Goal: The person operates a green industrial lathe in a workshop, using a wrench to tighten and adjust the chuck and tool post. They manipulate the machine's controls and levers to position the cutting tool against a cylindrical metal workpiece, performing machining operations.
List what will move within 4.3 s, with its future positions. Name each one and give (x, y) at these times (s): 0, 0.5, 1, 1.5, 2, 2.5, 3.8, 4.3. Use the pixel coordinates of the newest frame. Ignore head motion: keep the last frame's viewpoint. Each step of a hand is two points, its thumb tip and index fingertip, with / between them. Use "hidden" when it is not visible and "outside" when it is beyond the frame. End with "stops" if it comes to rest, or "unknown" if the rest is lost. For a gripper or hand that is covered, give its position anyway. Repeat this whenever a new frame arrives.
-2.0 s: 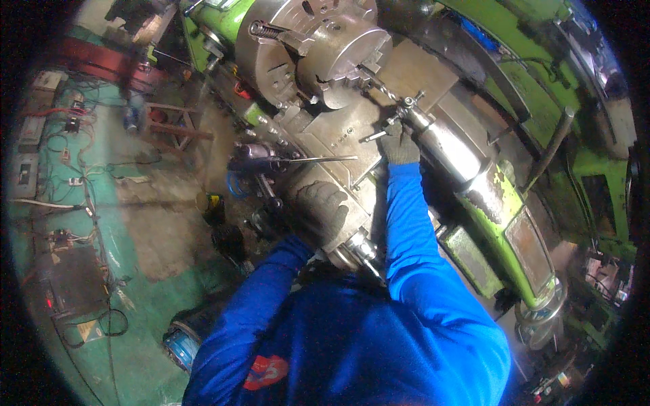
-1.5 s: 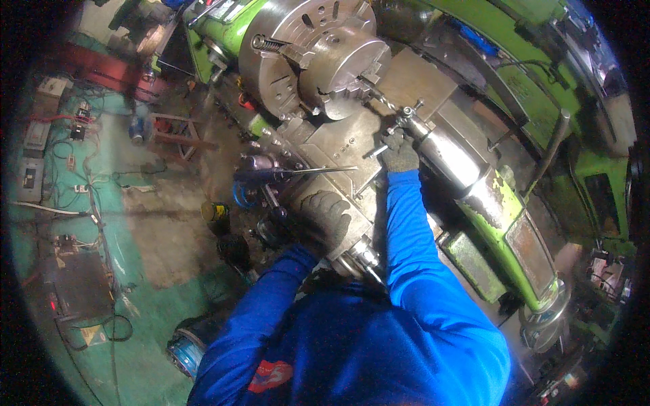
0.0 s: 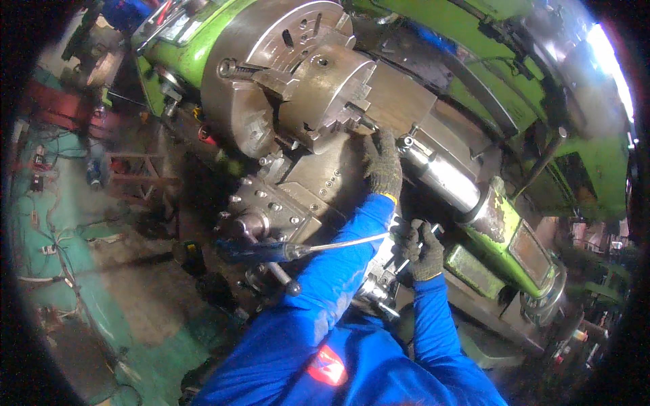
L-shaped metal hex key: (417, 249) (412, 238) (413, 239) (397, 182) hidden hidden (447, 206) (469, 166)
left hand: (389, 153)/(383, 131) (392, 151)/(383, 126) (391, 140)/(376, 130) (382, 126)/(385, 127) (386, 129)/(388, 129) (390, 128)/(393, 129) (413, 186)/(403, 178) (415, 166)/(408, 161)
right hand: (431, 224)/(415, 224) (423, 214)/(408, 214) (422, 215)/(410, 214) (387, 177)/(392, 171) (381, 170)/(393, 161) (387, 168)/(397, 158) (430, 213)/(425, 209) (457, 171)/(456, 161)

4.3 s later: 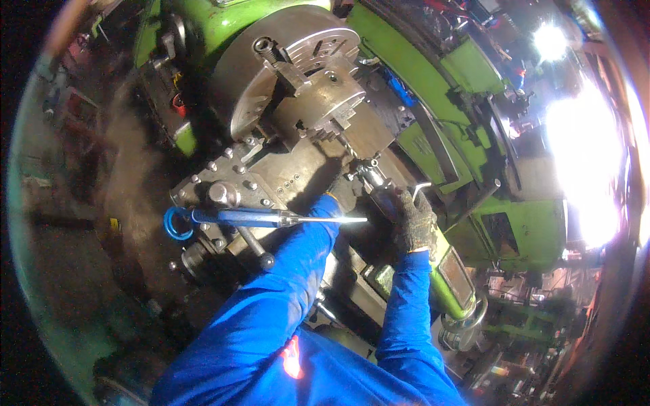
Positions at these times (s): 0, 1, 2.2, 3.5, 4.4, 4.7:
L-shaped metal hex key: (415, 195) hidden (387, 225) (430, 169) hidden hidden
left hand: (362, 189)/(356, 185) (353, 204)/(349, 196) (277, 246)/(283, 260) (304, 263)/(298, 262) (304, 259)/(295, 255) (301, 252)/(294, 256)
right hand: (404, 197)/(404, 190) (392, 164)/(386, 152) (382, 178)/(372, 169) (380, 174)/(375, 158) (389, 165)/(387, 156) (392, 161)/(383, 153)

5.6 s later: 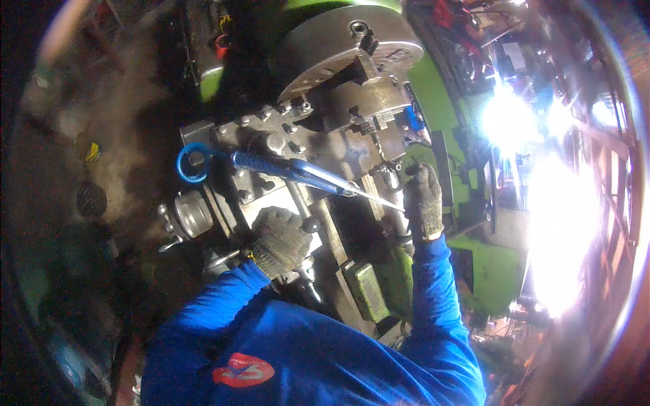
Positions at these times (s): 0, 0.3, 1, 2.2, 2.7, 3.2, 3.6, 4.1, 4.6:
L-shaped metal hex key: hidden hidden (441, 144) (416, 161) (411, 149) (383, 207) (414, 153) (397, 150) (412, 204)
right hand: (418, 166)/(406, 169) (411, 170)/(412, 165) (413, 165)/(404, 160) (415, 169)/(419, 161) (409, 167)/(409, 161) (390, 184)/(395, 179) (405, 168)/(412, 153) (405, 170)/(405, 159) (401, 171)/(401, 161)

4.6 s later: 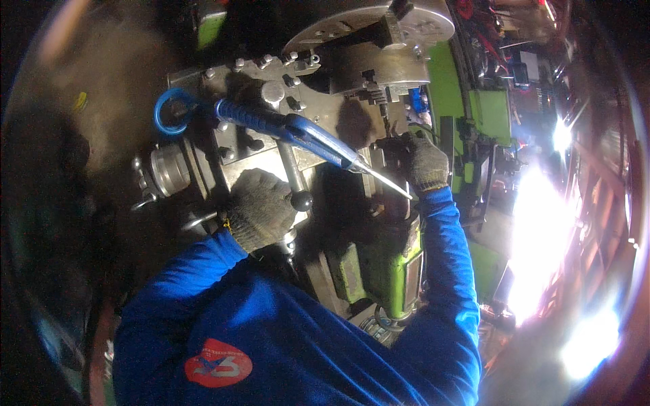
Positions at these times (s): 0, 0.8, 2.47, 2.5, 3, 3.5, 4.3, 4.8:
L-shaped metal hex key: (409, 187) (405, 138) (413, 157) (412, 156) hidden hidden hidden hidden
left hand: (295, 201)/(283, 197) (287, 202)/(282, 198) (283, 192)/(270, 188) (283, 191)/(270, 187) (288, 197)/(276, 192) (277, 184)/(275, 179) (285, 192)/(280, 187) (286, 191)/(282, 186)
right hand: (404, 150)/(405, 139) (393, 134)/(399, 147) (390, 132)/(389, 129) (390, 132)/(389, 129) (390, 139)/(391, 138) (393, 142)/(401, 139) (388, 146)/(398, 145) (392, 144)/(402, 136)

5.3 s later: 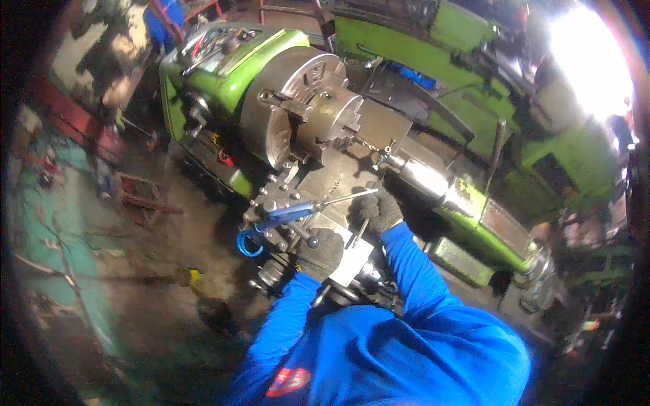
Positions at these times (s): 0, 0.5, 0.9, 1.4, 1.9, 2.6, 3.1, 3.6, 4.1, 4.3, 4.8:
L-shaped metal hex key: (362, 230) (347, 198) (332, 187) (333, 188) (341, 191) (369, 189) (366, 192) (347, 187) (331, 178) (334, 193) (334, 187)
left hand: (341, 244)/(335, 245) (322, 252)/(319, 241) (314, 256)/(313, 242) (312, 258)/(311, 245) (317, 255)/(314, 241) (325, 251)/(319, 241) stops
right hand: (379, 182)/(370, 183) (353, 174)/(349, 178) (341, 178)/(338, 175) (341, 176)/(338, 172) (349, 175)/(346, 171) (359, 179)/(359, 178) (364, 176)/(358, 180) (354, 177)/(361, 179) (347, 167)/(350, 171) (345, 176)/(343, 173) (345, 173)/(347, 173)

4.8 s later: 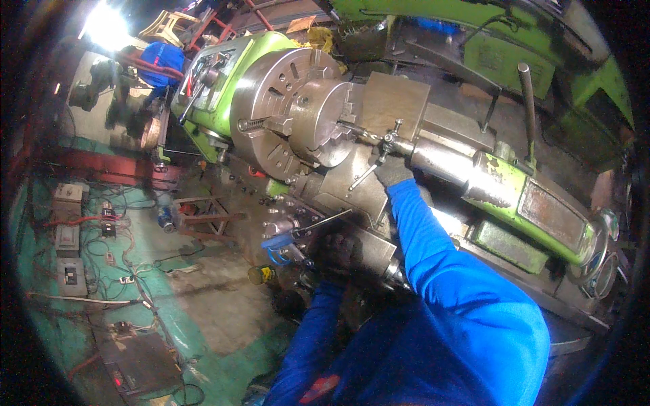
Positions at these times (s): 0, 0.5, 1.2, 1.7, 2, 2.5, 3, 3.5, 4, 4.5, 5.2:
L-shaped metal hex key: (365, 176) (365, 172) (368, 174) (365, 174) (365, 176) (390, 172) (399, 179) (399, 180) (406, 167) (427, 168) hidden
left hand: (354, 247)/(349, 246) (355, 248)/(350, 248) (355, 243)/(351, 243) (355, 243)/(351, 244) (355, 244)/(350, 245) (357, 245)/(352, 246) (358, 243)/(354, 245) (361, 241)/(356, 242) (366, 236)/(360, 236) (368, 235)/(365, 234) (364, 237)/(357, 232)
right hand: (372, 159)/(376, 157) (376, 154)/(383, 156) (378, 164)/(382, 163) (378, 167)/(382, 168) (368, 161)/(370, 164) (390, 157)/(383, 159) (396, 154)/(387, 157) (396, 150)/(389, 157) (396, 151)/(396, 157) (419, 169)/(429, 169) (511, 158)/(516, 148)

